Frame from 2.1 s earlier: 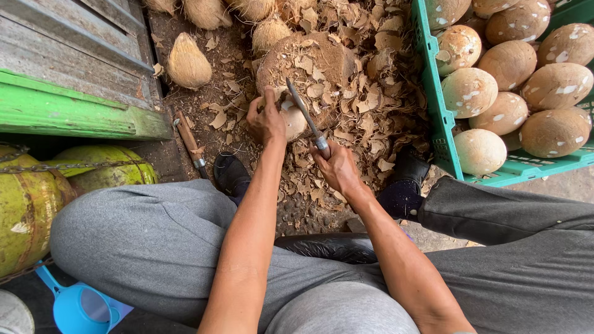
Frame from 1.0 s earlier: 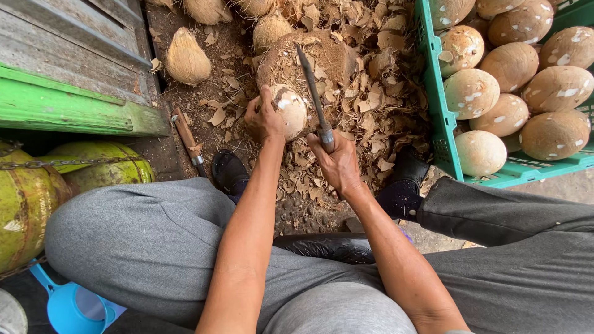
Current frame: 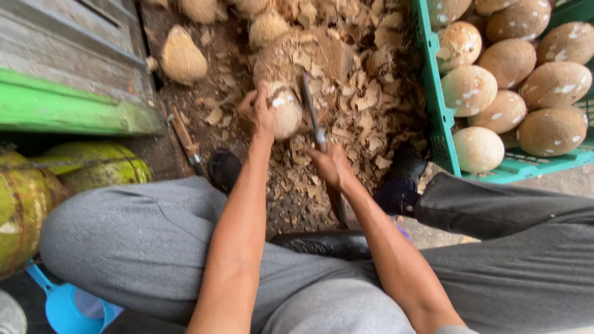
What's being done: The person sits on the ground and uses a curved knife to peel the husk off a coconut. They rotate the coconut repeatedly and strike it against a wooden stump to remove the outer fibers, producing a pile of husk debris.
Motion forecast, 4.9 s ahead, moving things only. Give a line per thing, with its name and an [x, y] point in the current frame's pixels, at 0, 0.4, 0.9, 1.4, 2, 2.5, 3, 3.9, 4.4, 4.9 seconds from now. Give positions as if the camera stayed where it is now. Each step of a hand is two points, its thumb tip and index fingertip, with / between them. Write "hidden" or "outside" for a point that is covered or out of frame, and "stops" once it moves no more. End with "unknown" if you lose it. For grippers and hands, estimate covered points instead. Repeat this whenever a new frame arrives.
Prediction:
partly shelled pale coconut: [278, 110] [277, 112] [276, 110] [278, 110] [278, 110] [273, 111] [278, 110] [291, 100] stops
long knife with dark wooden handle: [319, 135] [313, 139] [331, 129] [333, 129] [320, 136] [311, 142] [329, 138] [334, 130] [339, 124] [348, 129]
left hand: [261, 84]/[267, 95] [257, 89]/[267, 103] [268, 90]/[267, 95] [264, 91]/[248, 102] [262, 88]/[246, 101] [254, 90]/[248, 110] [258, 89]/[241, 114] [259, 79]/[266, 79] [281, 76]/[286, 81] [275, 77]/[271, 79]
right hand: [309, 149]/[311, 149] [308, 156]/[311, 163] [322, 137]/[330, 151] [321, 135]/[334, 153] [310, 144]/[312, 152] [313, 153]/[315, 159] [318, 143]/[321, 157] [326, 139]/[336, 153] [337, 139]/[342, 149] [332, 137]/[341, 150]

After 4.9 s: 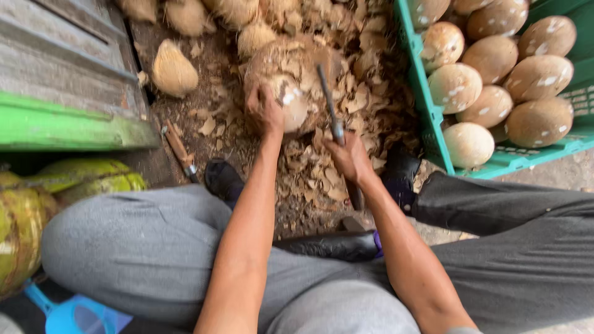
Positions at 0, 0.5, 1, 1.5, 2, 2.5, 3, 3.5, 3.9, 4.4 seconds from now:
partly shelled pale coconut: [282, 105] [264, 115] [273, 112] [276, 115] [278, 116] [277, 114] [275, 113] [274, 115] stops
long knife with dark wooden handle: [337, 130] [326, 128] [313, 137] [322, 139] [324, 140] [326, 135] [310, 137] [324, 136] [318, 136] [310, 135]
left hand: [261, 84]/[258, 85] [260, 99]/[248, 90] [263, 86]/[258, 96] [268, 88]/[259, 91] [268, 87]/[260, 88] [267, 89]/[260, 91] [269, 95]/[256, 93] [270, 95]/[260, 88] [260, 91]/[251, 98] [263, 92]/[258, 96]
right hand: [322, 140]/[331, 152] [320, 146]/[325, 143] [304, 146]/[314, 159] [311, 141]/[320, 153] [309, 142]/[321, 153] [313, 139]/[323, 155] [297, 144]/[311, 161] [316, 150]/[333, 157] [307, 146]/[322, 156] [300, 150]/[316, 162]

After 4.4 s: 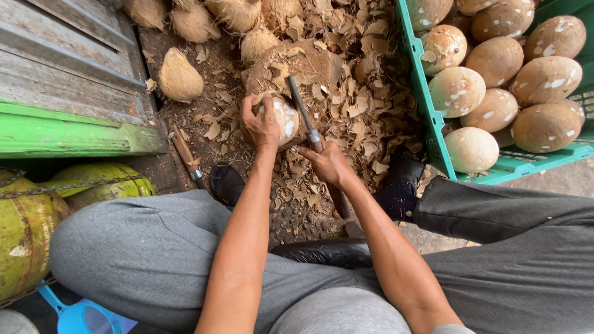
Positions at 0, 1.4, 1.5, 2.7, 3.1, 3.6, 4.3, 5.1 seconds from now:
long knife with dark wooden handle: [314, 136] [312, 135] [315, 130] [306, 139] [331, 115] [314, 134] [307, 139] [315, 132]
left hand: [268, 94]/[263, 98] [260, 88]/[252, 97] [257, 90]/[253, 97] [264, 90]/[262, 98] [264, 91]/[260, 100] [279, 94]/[237, 81] [253, 97]/[249, 104] [268, 99]/[251, 96]
right hand: [303, 152]/[320, 164] [302, 146]/[309, 153] [302, 139]/[310, 152] [294, 144]/[306, 159] [306, 124]/[314, 142] [303, 148]/[311, 153] [299, 148]/[308, 157] [302, 140]/[304, 150]

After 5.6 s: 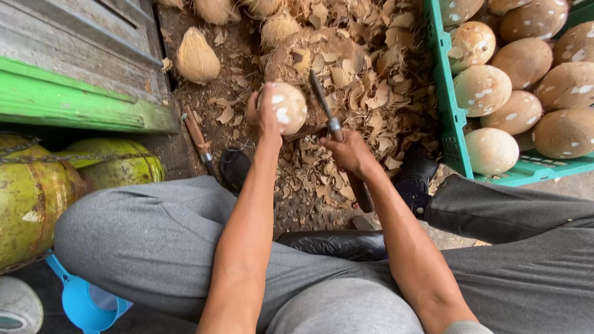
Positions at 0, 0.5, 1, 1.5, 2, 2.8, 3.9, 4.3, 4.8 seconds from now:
long knife with dark wooden handle: [333, 125] [320, 135] [340, 127] [331, 125] [329, 139] [327, 126] [327, 130] [328, 129] [335, 126]
left hand: [270, 91]/[255, 96] [272, 79]/[268, 89] [274, 83]/[262, 98] [274, 83]/[248, 98] [270, 77]/[250, 100] [268, 79]/[249, 100] [275, 81]/[271, 94] [276, 85]/[263, 96] [274, 85]/[267, 99]
right hand: [322, 141]/[331, 153] [316, 143]/[322, 154] [327, 131]/[339, 147] [321, 137]/[327, 149] [320, 132]/[333, 149] [319, 143]/[327, 154] [315, 138]/[318, 151] [319, 141]/[323, 142] [320, 133]/[328, 148]

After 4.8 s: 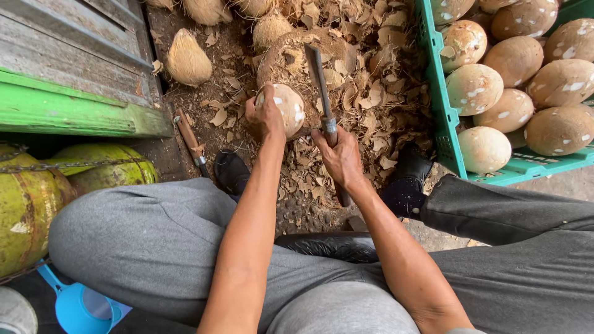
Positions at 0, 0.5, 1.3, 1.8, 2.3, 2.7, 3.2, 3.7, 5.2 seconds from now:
long knife with dark wooden handle: [329, 125] [317, 129] [326, 131] [323, 129] [323, 130] [319, 136] [322, 135] [337, 124] [328, 122]
left hand: [267, 85]/[261, 100] [262, 83]/[260, 98] [255, 85]/[254, 101] [262, 83]/[253, 101] [267, 79]/[255, 89] [267, 80]/[260, 94] [274, 82]/[272, 91] [278, 82]/[275, 88] [279, 79]/[273, 86]
right hand: [315, 132]/[323, 148] [311, 146]/[313, 153] [316, 138]/[317, 147] [311, 133]/[323, 151] [310, 138]/[322, 151] [310, 149]/[314, 141] [314, 141]/[318, 153] [318, 131]/[330, 150] [314, 138]/[323, 148]

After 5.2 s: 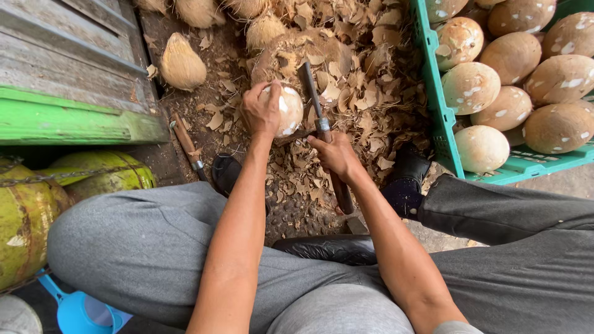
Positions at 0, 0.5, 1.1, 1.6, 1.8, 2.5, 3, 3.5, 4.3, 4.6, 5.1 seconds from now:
long knife with dark wooden handle: [322, 125] [337, 118] [320, 138] [316, 136] [325, 129] [314, 137] [315, 135] [315, 136] [320, 124] [333, 125] [325, 131]
left hand: [273, 85]/[268, 91] [283, 97]/[271, 92] [276, 87]/[265, 100] [271, 87]/[262, 89] [269, 89]/[265, 91] [268, 87]/[259, 91] [270, 86]/[262, 88] [274, 85]/[265, 87] [276, 87]/[268, 86] [273, 89]/[266, 90] [263, 81]/[260, 93]
right hand: [309, 141]/[319, 152] [322, 132]/[331, 142] [307, 145]/[318, 160] [307, 147]/[317, 163] [311, 138]/[323, 156] [308, 144]/[314, 155] [308, 146]/[316, 157] [306, 146]/[310, 154] [305, 142]/[318, 154] [310, 127]/[320, 143] [314, 142]/[329, 153]

